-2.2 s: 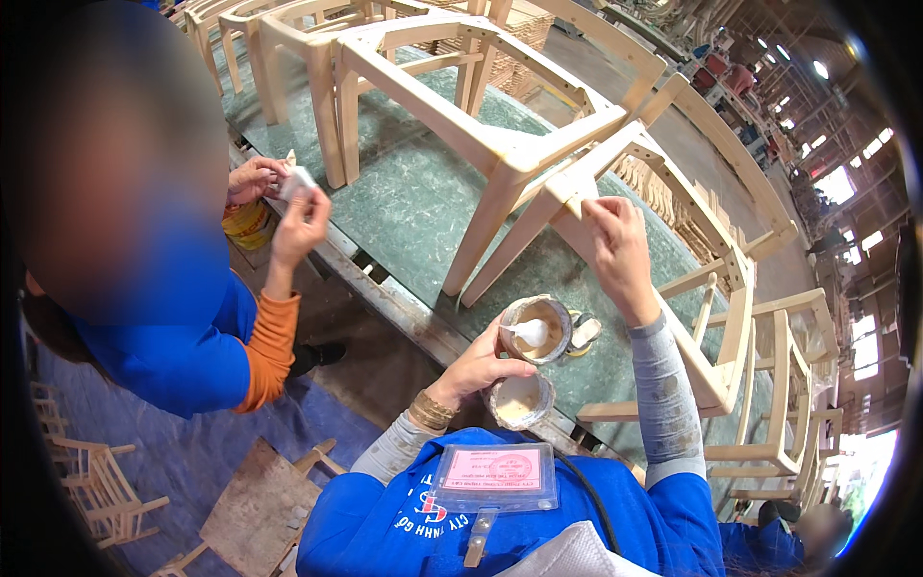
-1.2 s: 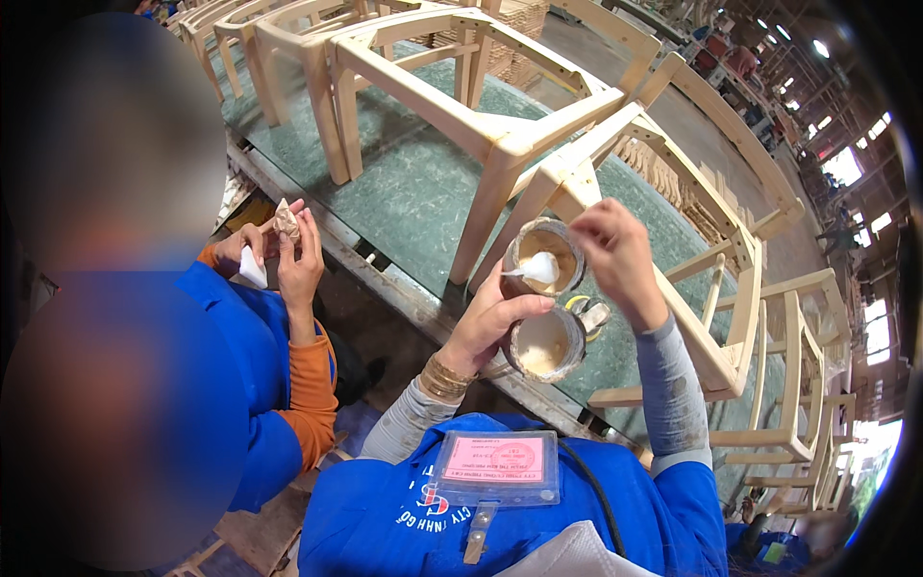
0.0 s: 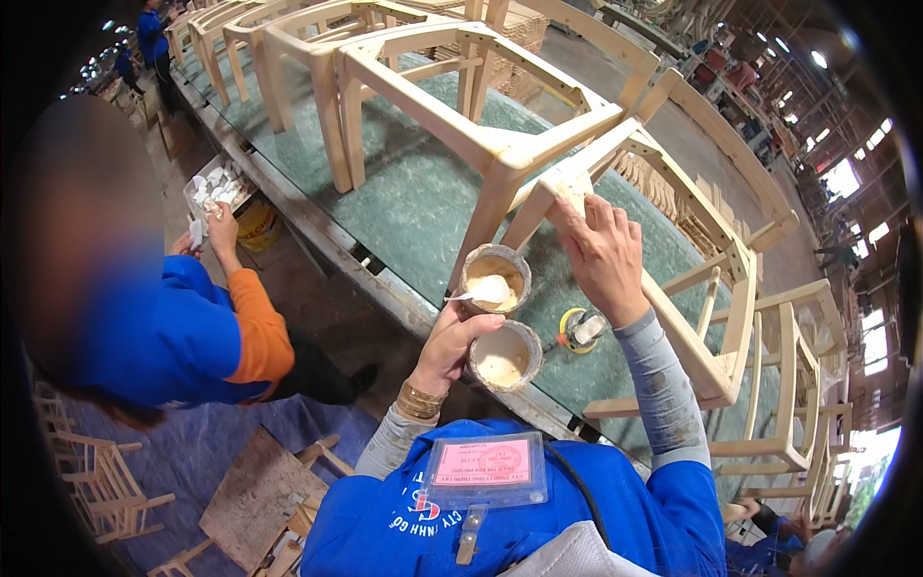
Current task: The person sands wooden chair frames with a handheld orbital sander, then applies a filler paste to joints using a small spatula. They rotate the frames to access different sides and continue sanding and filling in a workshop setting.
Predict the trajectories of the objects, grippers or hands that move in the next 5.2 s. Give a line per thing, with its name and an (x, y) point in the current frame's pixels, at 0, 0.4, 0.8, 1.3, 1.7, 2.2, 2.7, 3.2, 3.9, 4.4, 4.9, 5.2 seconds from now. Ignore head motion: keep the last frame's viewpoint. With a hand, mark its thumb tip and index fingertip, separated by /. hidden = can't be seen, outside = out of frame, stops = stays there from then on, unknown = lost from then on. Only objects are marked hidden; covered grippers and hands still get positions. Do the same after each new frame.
plastic cup of tan filler: (493, 280) (488, 279) (471, 279) (469, 283) (463, 277) (465, 277) (456, 269) (459, 265) (488, 280) (513, 281) (506, 282) (500, 282)
plastic cup of pale filler: (503, 356) (496, 355) (481, 354) (478, 359) (472, 353) (470, 351) (461, 348) (462, 345) (482, 364) (493, 354) (487, 355) (481, 355)
small white glue bottle: (489, 290) (489, 290) (489, 290) (489, 290) (489, 290) (489, 290) (489, 290) (489, 290) (509, 295) (643, 222) (635, 220) (633, 220)
left hand: (499, 321)/(503, 288) (491, 320)/(494, 286) (474, 318)/(475, 284) (471, 322)/(473, 287) (465, 319)/(471, 285) (463, 314)/(470, 284) (455, 308)/(464, 275) (458, 304)/(463, 269) (501, 332)/(500, 268) (509, 320)/(510, 265) (503, 321)/(502, 266) (497, 321)/(495, 266)
right hand: (568, 234)/(565, 196) (560, 228)/(575, 181) (546, 251)/(558, 194) (555, 223)/(594, 174) (547, 231)/(576, 175) (569, 199)/(577, 187) (564, 191)/(575, 150) (518, 284)/(519, 258) (510, 310)/(506, 294) (638, 230)/(631, 229) (627, 224)/(623, 230) (628, 224)/(623, 229)

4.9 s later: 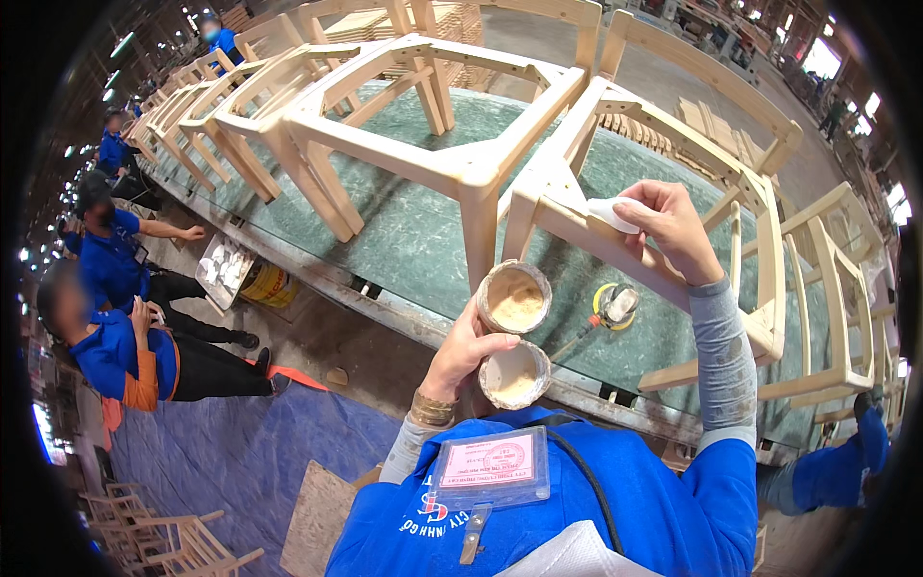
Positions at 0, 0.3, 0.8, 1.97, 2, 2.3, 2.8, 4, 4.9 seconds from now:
plastic cup of tan filler: (513, 299) (508, 300) (502, 298) (497, 297) (497, 297) (499, 296) (521, 327) (514, 297) (505, 288)
plastic cup of pale filler: (513, 375) (508, 376) (502, 376) (498, 375) (498, 375) (498, 376) (528, 403) (476, 369) (466, 357)
small white glue bottle: (614, 213) (614, 213) (615, 212) (616, 215) (617, 214) (648, 208) (526, 335) (510, 302) (503, 302)
left hand: (519, 341)/(507, 280) (513, 342)/(501, 283) (505, 340)/(496, 284) (501, 341)/(493, 285) (501, 341)/(493, 285) (501, 341)/(492, 285) (533, 372)/(511, 311) (494, 338)/(521, 290) (488, 328)/(517, 285)
right hand: (618, 205)/(616, 211) (619, 204)/(617, 210) (622, 204)/(620, 210) (623, 206)/(620, 211) (623, 205)/(621, 210) (656, 212)/(645, 199) (547, 337)/(547, 328) (570, 191)/(572, 193) (506, 309)/(518, 287)

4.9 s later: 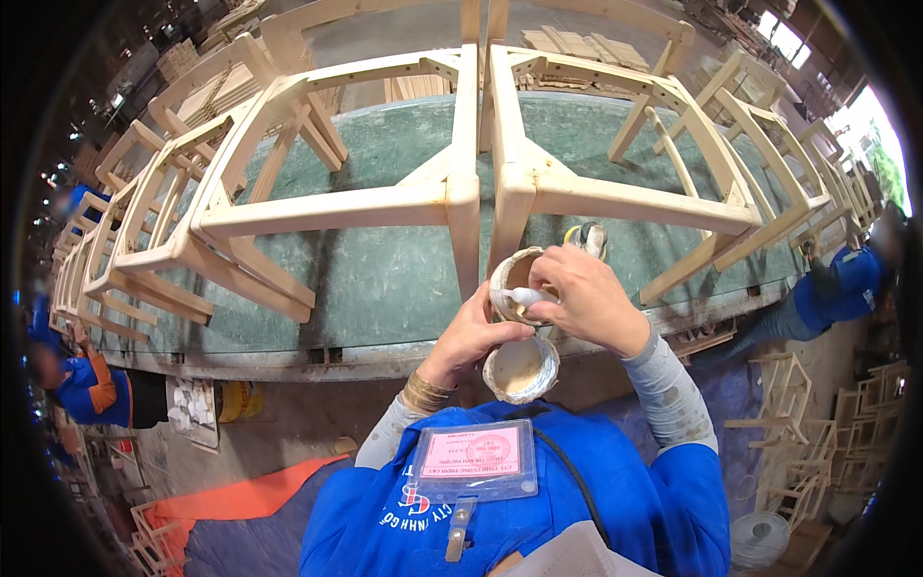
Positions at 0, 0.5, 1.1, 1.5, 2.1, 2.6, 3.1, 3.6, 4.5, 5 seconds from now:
plastic cup of tan filler: (519, 286) (527, 286) (520, 284) (518, 274) (521, 276) (519, 278) (492, 289) (450, 301) (540, 298) (536, 300)
plastic cup of pale filler: (521, 368) (519, 366) (509, 362) (516, 359) (516, 360) (509, 360) (483, 370) (446, 382) (558, 374) (557, 373)
small white glue bottle: (528, 300) (550, 148) (549, 149) (516, 277) (515, 283) (515, 283) (515, 283) (515, 283) (577, 212) (590, 188)
left hand: (529, 330)/(524, 278) (526, 327)/(520, 272) (516, 328)/(511, 274) (522, 323)/(517, 274) (523, 322)/(519, 272) (517, 323)/(517, 274) (487, 334)/(489, 284) (446, 350)/(449, 299) (559, 341)/(527, 284) unknown
right hand: (537, 305)/(538, 280) (550, 154)/(555, 141) (553, 160)/(560, 148) (523, 291)/(529, 275) (537, 267)/(540, 260) (555, 187)/(554, 171) (539, 194)/(563, 151) (482, 307)/(478, 271) (591, 230)/(583, 217) (604, 195)/(599, 189)

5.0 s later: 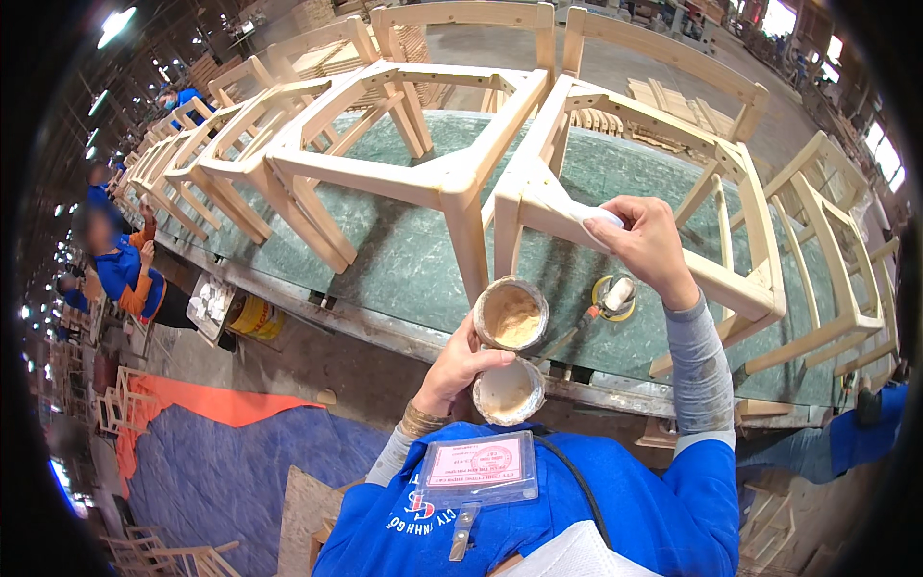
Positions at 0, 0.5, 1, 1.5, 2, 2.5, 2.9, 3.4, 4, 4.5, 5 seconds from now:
plastic cup of tan filler: (508, 309) (504, 308) (505, 302) (488, 326) (388, 304) (349, 286) (302, 346) (285, 438) (278, 499) (297, 510) (268, 500)
plastic cup of pale filler: (499, 384) (500, 382) (506, 373) (498, 391) (393, 353) (353, 322) (324, 373) (313, 456) (278, 524) (298, 536) (269, 524)
small white glue bottle: (597, 221) (595, 217) (547, 298) (335, 368) (335, 368) (335, 368) (335, 368) (335, 368) hidden hidden hidden
orbital sander with yellow pad: (614, 296) (614, 296) (614, 296) (614, 296) (605, 309) (576, 221) (579, 198) (612, 155) (549, 166) (431, 336) (420, 326)
right hand: (594, 224)/(599, 221) (586, 216)/(592, 211) (549, 307)/(560, 298) (584, 289)/(602, 270) (609, 306)/(622, 285) (606, 244)/(594, 171) (612, 202)/(576, 143) (645, 154)/(600, 111) (577, 169)/(535, 117) (464, 342)/(416, 291) (418, 331)/(404, 295)

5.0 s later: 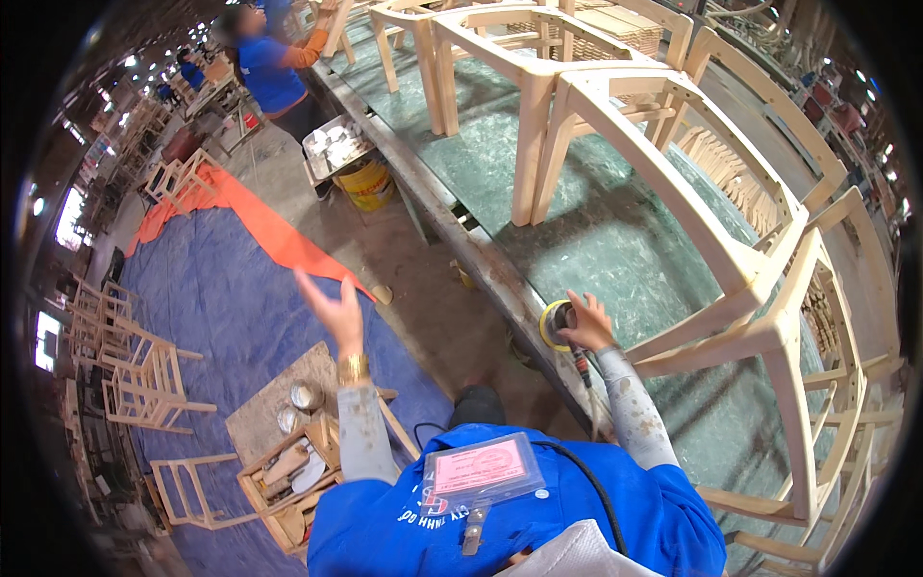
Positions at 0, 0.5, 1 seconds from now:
orbital sander with yellow pad: (564, 325) (582, 371) (582, 371)
left hand: (347, 276)/(297, 266) (499, 62)/(513, 38) (533, 29)/(520, 11)
right hand: (560, 327)/(570, 287) (646, 110)/(661, 103) (660, 26)/(667, 38)

